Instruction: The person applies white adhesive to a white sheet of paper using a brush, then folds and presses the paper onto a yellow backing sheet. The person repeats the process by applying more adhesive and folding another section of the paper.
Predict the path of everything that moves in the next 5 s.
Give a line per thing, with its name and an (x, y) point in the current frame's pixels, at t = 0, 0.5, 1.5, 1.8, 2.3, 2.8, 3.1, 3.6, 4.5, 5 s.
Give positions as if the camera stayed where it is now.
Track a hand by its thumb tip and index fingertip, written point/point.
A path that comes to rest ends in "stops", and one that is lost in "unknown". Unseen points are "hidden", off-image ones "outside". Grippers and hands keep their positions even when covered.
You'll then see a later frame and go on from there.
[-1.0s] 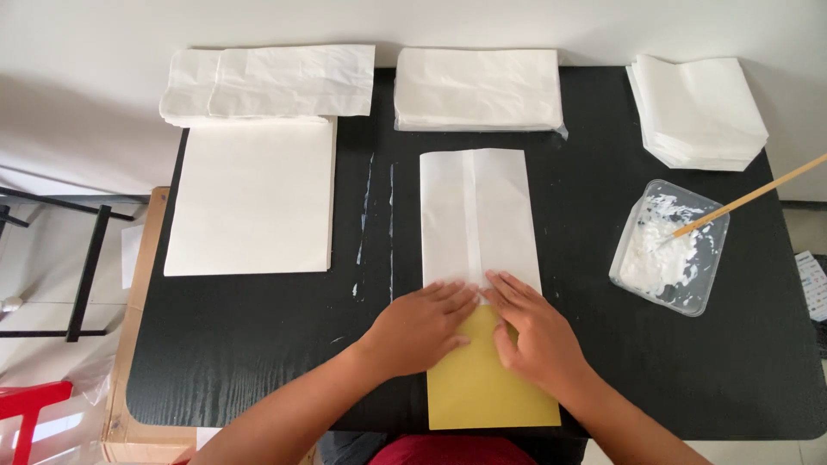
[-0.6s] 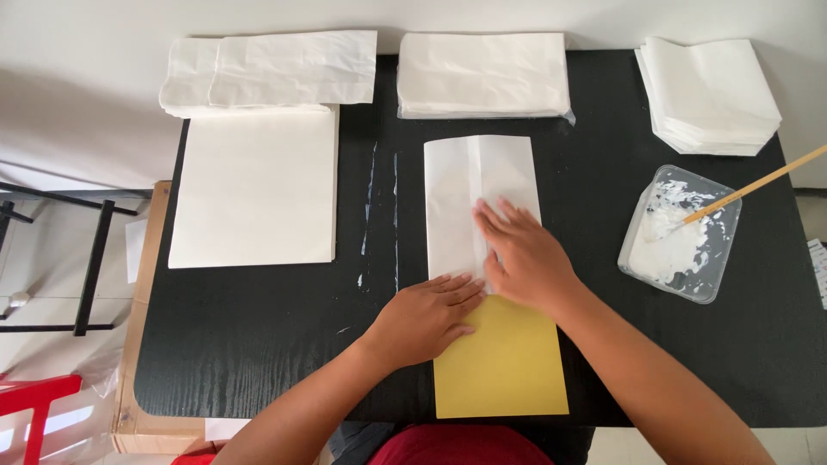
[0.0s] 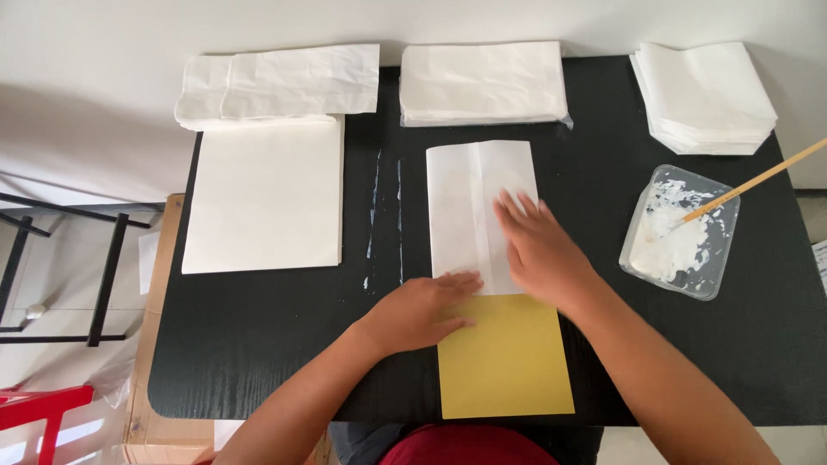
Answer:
left hand: (469, 320)/(482, 283) (486, 216)/(490, 183) (479, 250)/(489, 222) (487, 180)/(488, 149) (486, 299)/(486, 242) (479, 234)/(488, 200) (479, 177)/(481, 140) (479, 298)/(496, 259) (493, 323)/(497, 265) (455, 210)/(446, 181)
right hand: (512, 241)/(492, 208) (495, 311)/(487, 273) (489, 314)/(487, 265) (490, 314)/(486, 269) (490, 311)/(500, 254) (494, 312)/(491, 263) (496, 310)/(485, 272) (496, 310)/(482, 283) (493, 314)/(517, 242) (517, 214)/(519, 193)

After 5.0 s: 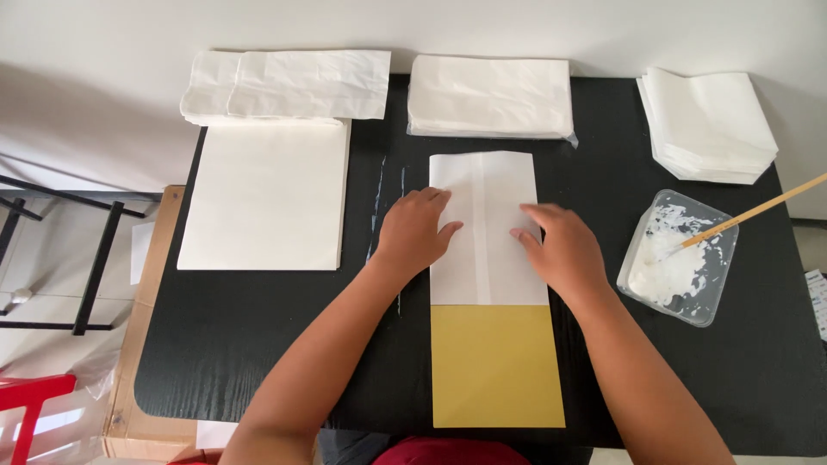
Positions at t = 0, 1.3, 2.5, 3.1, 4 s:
left hand: (457, 224)/(450, 194) (447, 208)/(430, 174) (451, 206)/(439, 179) (436, 197)/(442, 185) (430, 220)/(458, 210)
right hand: (519, 231)/(521, 211) (514, 200)/(532, 177) (504, 190)/(516, 167) (515, 197)/(513, 186) (522, 217)/(504, 212)

